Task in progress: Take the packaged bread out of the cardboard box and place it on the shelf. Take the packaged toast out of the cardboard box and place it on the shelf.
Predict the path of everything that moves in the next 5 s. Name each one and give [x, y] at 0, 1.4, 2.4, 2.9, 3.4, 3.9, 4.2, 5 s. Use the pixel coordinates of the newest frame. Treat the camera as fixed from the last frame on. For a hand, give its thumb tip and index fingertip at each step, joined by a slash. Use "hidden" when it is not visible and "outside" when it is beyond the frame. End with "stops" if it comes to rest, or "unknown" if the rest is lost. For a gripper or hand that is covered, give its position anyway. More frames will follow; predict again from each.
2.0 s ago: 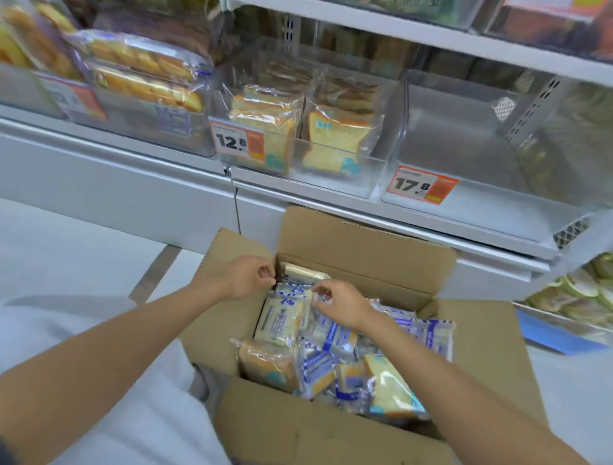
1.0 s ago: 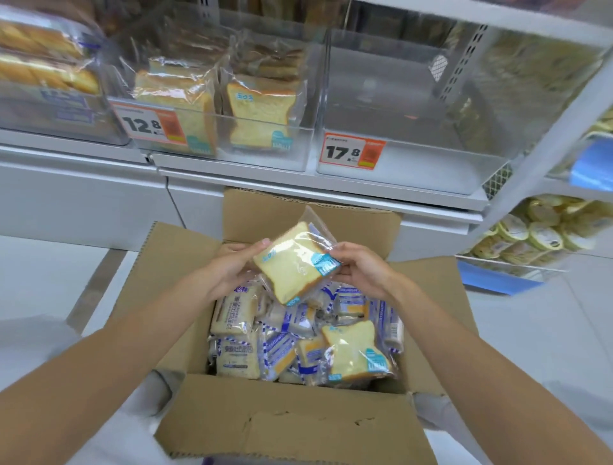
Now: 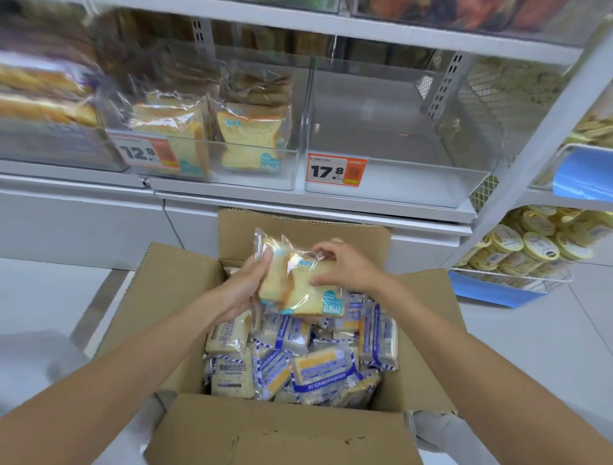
bread slice pack with teal label: [273, 268] [241, 116] [247, 130] [249, 135] [247, 117] stops
bread slice pack with teal label: [314, 285] [235, 136] [249, 155] [254, 163] [249, 154] stops
blue-and-white toast pack: [309, 300] [309, 300] [309, 300] [309, 300] [309, 300] [302, 304] [299, 277] [243, 284]
blue-and-white toast pack: [283, 332] [283, 332] [283, 332] [283, 332] [283, 332] [283, 332] [283, 332] [304, 281]
left hand: [282, 253]/[275, 256] [177, 108]/[185, 101] [191, 100]/[199, 91] [212, 119]/[213, 97] [254, 169]/[258, 154] [242, 284]/[247, 279] [275, 278]/[256, 257] [237, 276]/[225, 270]
right hand: [306, 284]/[307, 254] [211, 132]/[227, 85] [208, 108]/[223, 100] [223, 117]/[234, 101] [281, 172]/[276, 166] [319, 327]/[312, 302] [324, 252]/[314, 253] [321, 271]/[315, 271]

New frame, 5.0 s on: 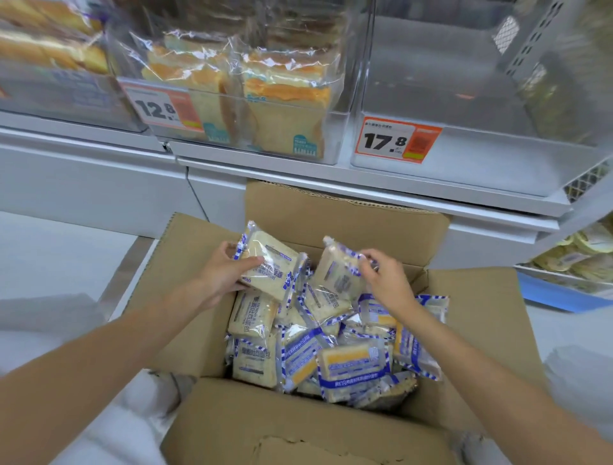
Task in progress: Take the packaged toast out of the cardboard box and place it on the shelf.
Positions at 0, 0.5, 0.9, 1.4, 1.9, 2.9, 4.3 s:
blue-and-white toast pack: [270, 264] [298, 240] [298, 240] [305, 273] [336, 223] [404, 53] [409, 47]
blue-and-white toast pack: [340, 270] [325, 274] [345, 258] [333, 284] [338, 262] [401, 70] [406, 64]
left hand: [266, 261]/[252, 251] [309, 256]/[310, 250] [294, 242]/[295, 237] [326, 282]/[322, 272] [339, 232]/[317, 230] [382, 42]/[362, 38] [395, 50]/[369, 23]
right hand: [361, 261]/[354, 259] [352, 241]/[348, 242] [359, 254]/[367, 222] [319, 263]/[318, 218] [346, 252]/[356, 231] [402, 78]/[419, 50] [420, 71]/[441, 23]

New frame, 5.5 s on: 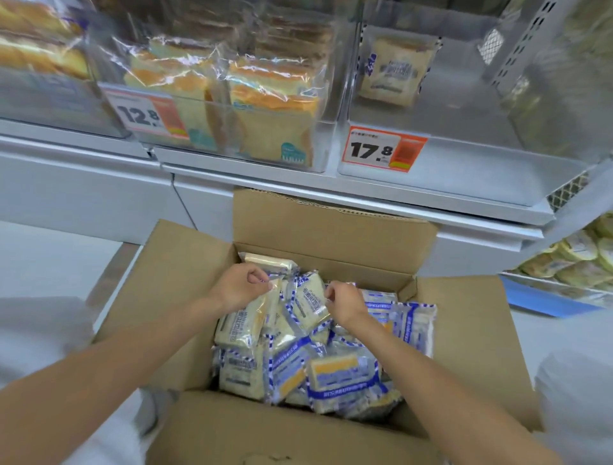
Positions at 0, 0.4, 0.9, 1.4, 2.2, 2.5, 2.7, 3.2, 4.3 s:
blue-and-white toast pack: [308, 302] [310, 292] [280, 284] [275, 280] [281, 287] [294, 300] [294, 291] [309, 235] [398, 54]
blue-and-white toast pack: [342, 379] [342, 379] [342, 379] [337, 279] [324, 285] [320, 294] [320, 284] [334, 249] [390, 86]
left hand: [271, 286]/[268, 286] [306, 291]/[296, 276] [278, 287]/[275, 276] [279, 279]/[274, 274] [299, 260]/[302, 270] [317, 302]/[309, 288] [316, 289]/[317, 279] [327, 251]/[321, 241] [361, 63]/[356, 43]
right hand: [332, 303]/[327, 302] [335, 279]/[335, 258] [340, 333]/[336, 317] [343, 284]/[348, 274] [345, 278]/[342, 273] [316, 272]/[334, 239] [324, 272]/[327, 261] [336, 248]/[346, 235] [390, 82]/[441, 62]

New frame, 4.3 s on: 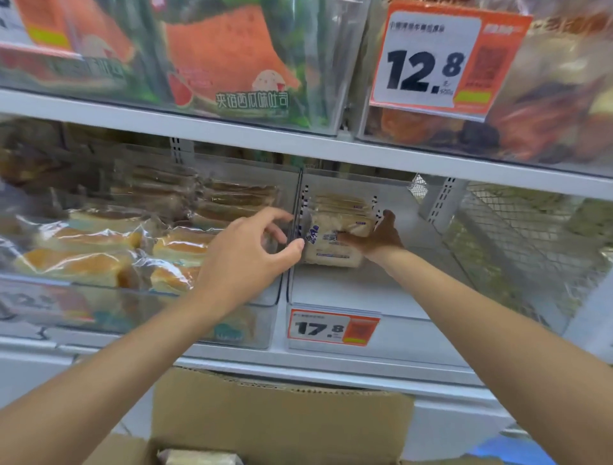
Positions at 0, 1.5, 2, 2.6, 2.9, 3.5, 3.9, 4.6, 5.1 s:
blue-and-white toast pack: hidden outside outside outside outside [431, 277] [351, 239] [346, 234] hidden
blue-and-white toast pack: outside outside outside outside outside [373, 268] [343, 265] [336, 259] [345, 263]
left hand: [301, 239]/[294, 218] outside outside outside [204, 453]/[173, 442] [308, 225]/[300, 238] [299, 247]/[287, 240] [298, 247]/[286, 245] [316, 284]/[304, 275]
right hand: [336, 234]/[381, 215] outside outside outside outside [390, 280]/[385, 263] [347, 284]/[358, 272] [341, 279]/[348, 225] [370, 310]/[366, 260]

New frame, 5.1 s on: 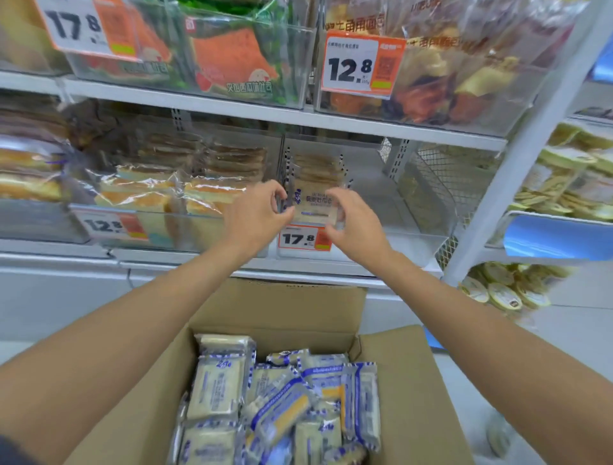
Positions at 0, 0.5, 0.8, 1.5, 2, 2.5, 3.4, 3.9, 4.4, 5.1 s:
blue-and-white toast pack: [282, 409] [271, 415] [258, 369] [242, 397] [233, 397] [221, 367] [343, 169] [316, 188] [312, 188] hidden
blue-and-white toast pack: [317, 437] [317, 437] [317, 437] [317, 437] [303, 450] [258, 363] [340, 193] [316, 210] stops
left hand: [294, 207]/[285, 202] [222, 385]/[220, 376] [223, 397]/[222, 359] [240, 393]/[240, 393] [229, 395]/[229, 396] [244, 369]/[244, 362] [291, 180]/[281, 169] [282, 193]/[276, 174] [283, 193]/[278, 172] [269, 293]/[270, 291]
right hand: [328, 224]/[326, 193] [301, 429]/[278, 394] [273, 367]/[282, 374] [260, 374]/[255, 360] [303, 424]/[288, 418] [272, 361]/[293, 330] [343, 187]/[353, 182] [323, 228]/[329, 186] [310, 220]/[314, 179] [308, 291]/[302, 281]

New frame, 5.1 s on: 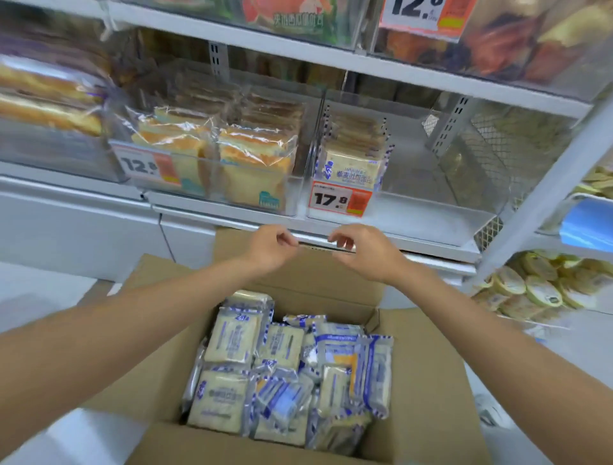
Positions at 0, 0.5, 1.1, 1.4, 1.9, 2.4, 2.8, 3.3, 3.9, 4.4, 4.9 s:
blue-and-white toast pack: [338, 349] [329, 347] [288, 329] [243, 311] [245, 315] [277, 290] [356, 154] [354, 163] stops
blue-and-white toast pack: [375, 374] [375, 374] [375, 374] [313, 358] [290, 321] [291, 316] [366, 190] [355, 185] stops
blue-and-white toast pack: [282, 348] [282, 348] [282, 348] [282, 348] [282, 348] [282, 348] [282, 348] [282, 348] [282, 348] [282, 348] [276, 364]
left hand: [295, 251]/[297, 249] [238, 340]/[241, 335] [272, 322]/[268, 313] [237, 316]/[240, 307] [249, 313]/[251, 307] [280, 298]/[271, 297] [351, 177]/[319, 126] [346, 176]/[345, 154] [328, 163]/[331, 159] [233, 329]/[237, 327] [232, 344]/[239, 341]
right hand: [335, 254]/[330, 243] [325, 351]/[321, 333] [296, 326]/[291, 307] [301, 344]/[309, 335] [310, 312]/[300, 314] [291, 322]/[305, 299] [365, 202]/[390, 174] [368, 175]/[375, 170] [374, 175]/[379, 160] [310, 340]/[304, 340] [273, 364]/[288, 340]

